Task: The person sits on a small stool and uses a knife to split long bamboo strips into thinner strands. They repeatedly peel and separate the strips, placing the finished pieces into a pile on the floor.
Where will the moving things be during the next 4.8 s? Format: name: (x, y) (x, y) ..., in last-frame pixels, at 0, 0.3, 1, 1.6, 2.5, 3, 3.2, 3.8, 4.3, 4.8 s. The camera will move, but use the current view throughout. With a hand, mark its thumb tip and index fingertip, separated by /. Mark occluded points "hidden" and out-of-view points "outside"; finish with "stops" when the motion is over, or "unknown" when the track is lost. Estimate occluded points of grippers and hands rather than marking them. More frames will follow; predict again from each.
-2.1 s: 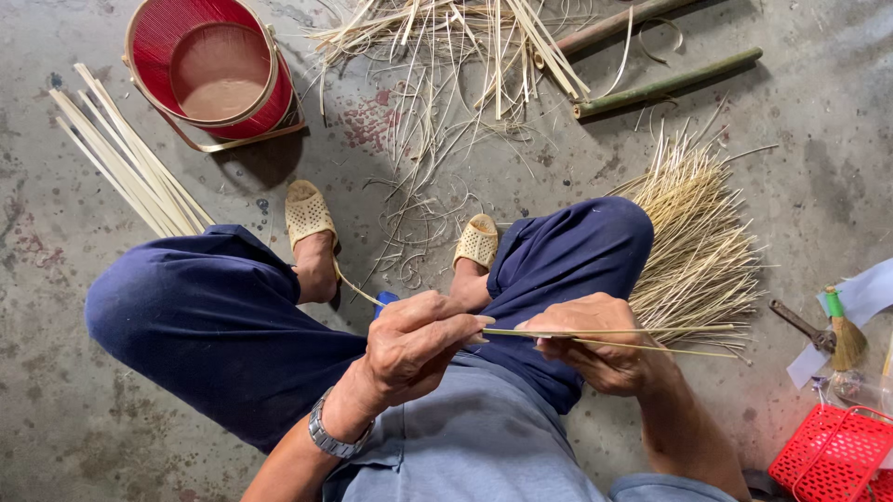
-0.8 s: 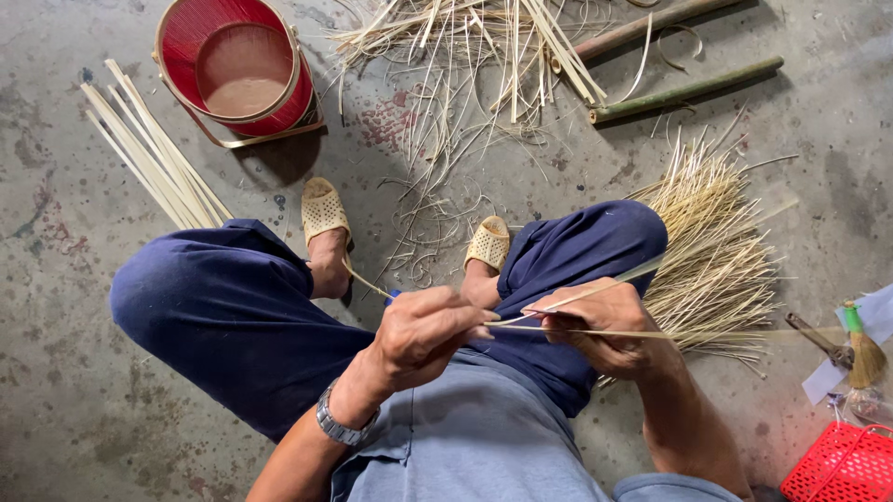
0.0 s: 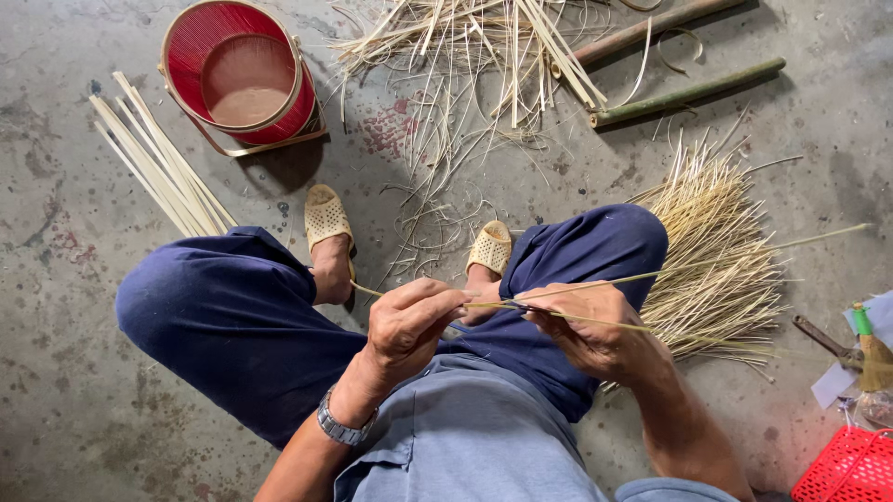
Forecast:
dark-bladed knife with wooden handle: (527, 308) (529, 312) (523, 296) (502, 302) (507, 283) (498, 286) (492, 286) (496, 272) (484, 288) (505, 310)
long thin bamboo strip: (579, 303) (578, 311) (582, 293) (580, 292) (593, 274) (586, 269) (586, 255) (583, 249) (592, 246) (620, 287)
left hand: (464, 311)/(466, 294) (472, 318)/(474, 306) (455, 302)/(458, 280) (475, 312)/(481, 298) (472, 314)/(473, 279) (452, 308)/(463, 284) (451, 314)/(470, 277) (436, 304)/(442, 287) (457, 308)/(463, 289) (443, 336)/(450, 311)
right hand: (534, 320)/(528, 309) (526, 329)/(519, 314) (518, 314)/(510, 301) (500, 317)/(488, 310) (500, 301)/(485, 300) (488, 305)/(472, 312) (481, 302)/(468, 307) (494, 283)/(490, 252) (471, 301)/(463, 318) (498, 329)/(478, 288)

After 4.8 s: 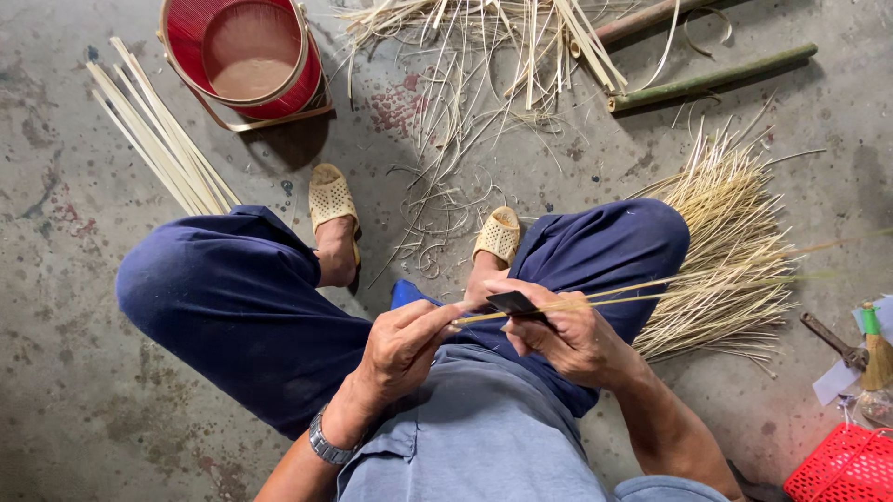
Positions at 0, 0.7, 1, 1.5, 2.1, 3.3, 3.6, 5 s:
dark-bladed knife with wooden handle: (519, 307) (507, 317) (495, 314) (495, 308) (480, 303) (480, 284) (476, 281) (497, 292)
long thin bamboo strip: (642, 290) (641, 300) (639, 307) (648, 279) (650, 274) (634, 209) (633, 206) (478, 186)
left hand: (453, 329)/(462, 305) (462, 329)/(465, 317) (470, 328)/(472, 316) (457, 326)/(462, 310) (457, 317)/(459, 305) (453, 289)/(452, 276) (452, 289)/(449, 277) (433, 269)/(439, 271)
right hand: (511, 325)/(492, 282) (500, 331)/(494, 272) (488, 335)/(468, 287) (488, 328)/(472, 277) (476, 321)/(474, 265) (464, 283)/(449, 290) (460, 282)/(446, 287) (457, 259)/(453, 252)

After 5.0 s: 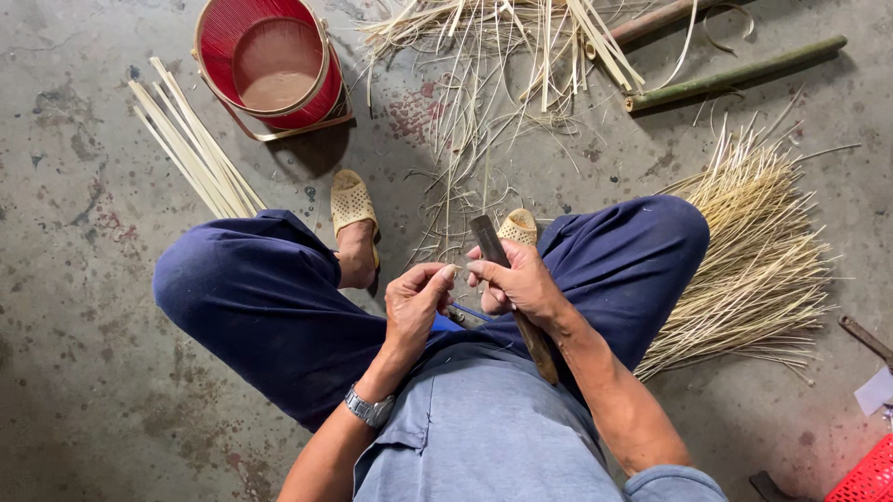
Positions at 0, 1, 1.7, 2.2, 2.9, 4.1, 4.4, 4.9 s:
dark-bladed knife with wooden handle: (509, 290) (748, 276) (738, 319) (564, 233) (557, 204) (503, 303) (485, 309) (610, 371)
long thin bamboo strip: (486, 188) (800, 155) hidden hidden hidden hidden hidden hidden
long thin bamboo strip: hidden hidden hidden hidden hidden (466, 203) (442, 264) (523, 345)
left hand: (447, 272)/(453, 274) (458, 219)/(457, 226) (442, 233)/(434, 242) (428, 204)/(416, 198) (432, 208)/(432, 200) (407, 264)/(404, 204) (406, 234)/(416, 177) (507, 391)/(514, 381)
right hand: (468, 260)/(464, 254) (725, 236)/(726, 237) (730, 276)/(720, 279) (554, 184)/(533, 186) (538, 170)/(524, 172) (475, 303)/(475, 299) (465, 313)/(464, 306) (601, 343)/(587, 319)

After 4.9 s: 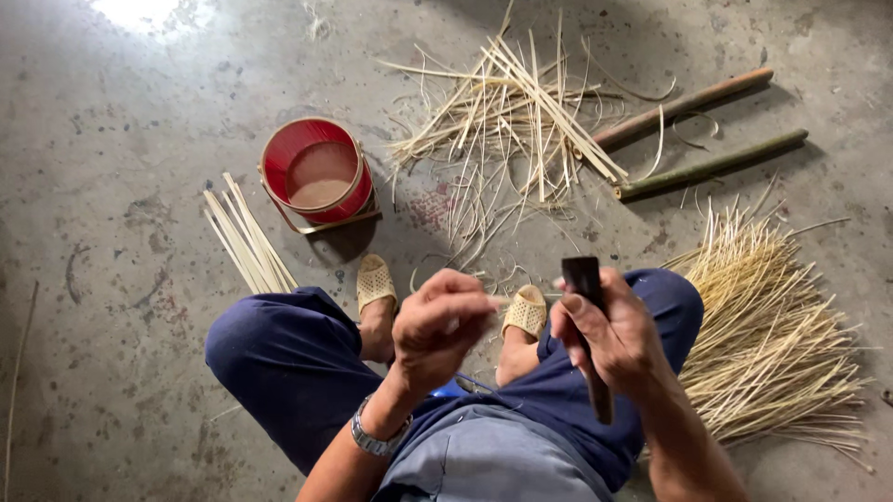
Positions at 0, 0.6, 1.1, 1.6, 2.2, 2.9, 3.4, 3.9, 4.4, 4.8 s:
dark-bladed knife with wooden handle: (589, 328) (535, 364) (529, 363) (528, 361) (526, 367) (537, 370) (543, 338) (525, 323) (538, 324) (517, 331)
long thin bamboo strip: (509, 298) (511, 339) (509, 338) (511, 336) (502, 340) (423, 311) (422, 318) (439, 321) (453, 329) (467, 330)
left hand: (495, 327)/(495, 306) (509, 364)/(504, 340) (506, 364)/(502, 337) (507, 362)/(505, 336) (505, 358)/(503, 336) (508, 371)/(511, 349) (490, 333)/(486, 314) (507, 332)/(499, 315) (494, 339)/(486, 324) (504, 340)/(495, 328)
right hand: (576, 301)/(566, 289) (537, 381)/(517, 344) (535, 381)/(512, 346) (536, 378)/(515, 345) (537, 380)/(522, 350) (549, 378)/(518, 347) (533, 339)/(523, 320) (522, 345)/(498, 298) (534, 337)/(531, 321) (524, 356)/(506, 331)

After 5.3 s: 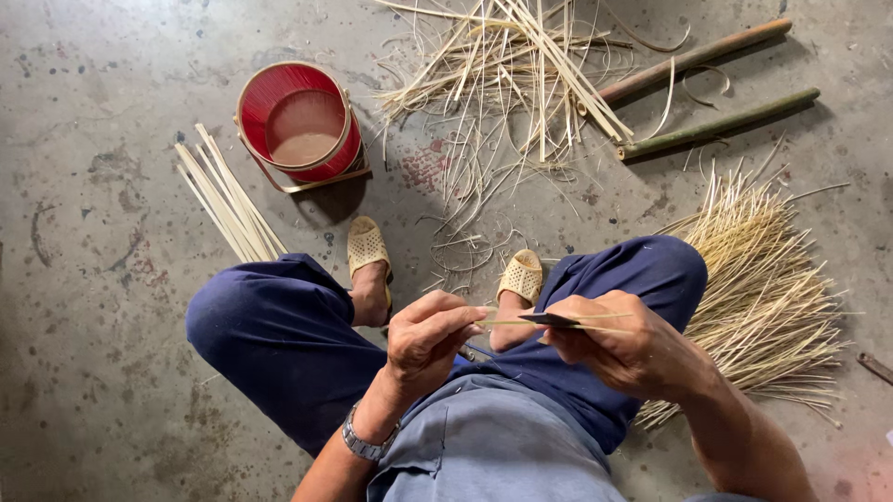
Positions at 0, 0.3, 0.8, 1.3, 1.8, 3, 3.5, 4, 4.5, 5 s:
dark-bladed knife with wooden handle: (555, 321) (580, 342) (559, 330) (529, 342) (554, 333) (538, 329) (516, 333) (533, 322) (537, 329) (529, 325)
long thin bamboo strip: (488, 322) (503, 341) (502, 333) (515, 339) (523, 332) (563, 324) (569, 325) (578, 318) (579, 331) (586, 324)
left hand: (487, 328)/(485, 309) (488, 339)/(490, 328) (485, 335)/(488, 320) (502, 345)/(503, 329) (482, 339)/(480, 320) (481, 340)/(478, 312) (492, 345)/(491, 331) (474, 339)/(476, 324) (491, 341)/(503, 315) (498, 338)/(504, 317)
right hand: (553, 346)/(544, 324) (571, 365)/(557, 346) (558, 353)/(548, 333) (528, 367)/(521, 347) (542, 349)/(542, 340) (537, 349)/(533, 333) (518, 352)/(510, 331) (530, 338)/(521, 310) (528, 353)/(508, 312) (517, 342)/(493, 291)

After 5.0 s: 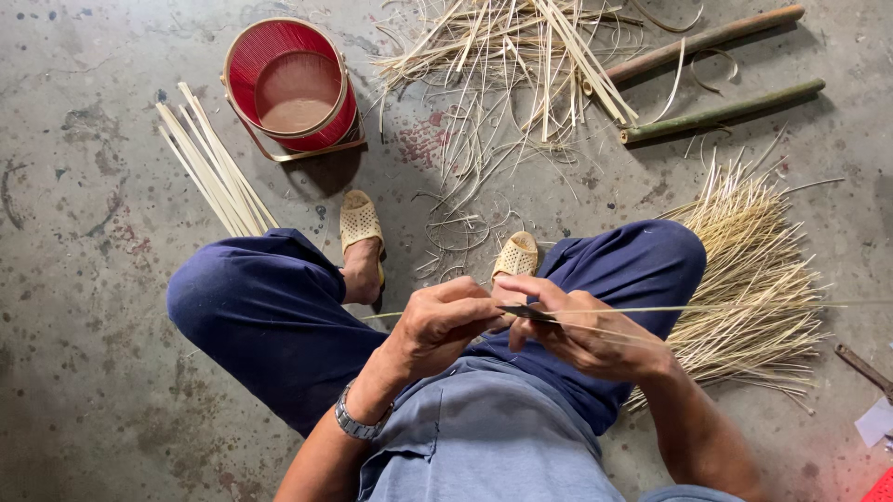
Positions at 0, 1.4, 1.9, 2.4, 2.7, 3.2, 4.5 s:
dark-bladed knife with wooden handle: (533, 314) (527, 300) (499, 315) (521, 298) (501, 307) (533, 295) (499, 304)
long thin bamboo strip: (593, 315) (599, 290) (596, 301) (604, 286) (602, 292) (618, 282) (623, 277)
left hand: (500, 326)/(508, 305) (471, 320)/(470, 305) (494, 329)/(494, 314) (471, 322)/(469, 310) (488, 326)/(486, 314) (463, 323)/(467, 309) (476, 327)/(476, 318)
right hand: (521, 331)/(497, 277) (545, 329)/(511, 283) (527, 331)/(491, 301) (532, 322)/(512, 289) (515, 330)/(500, 307) (537, 319)/(515, 277) (519, 326)/(506, 322)

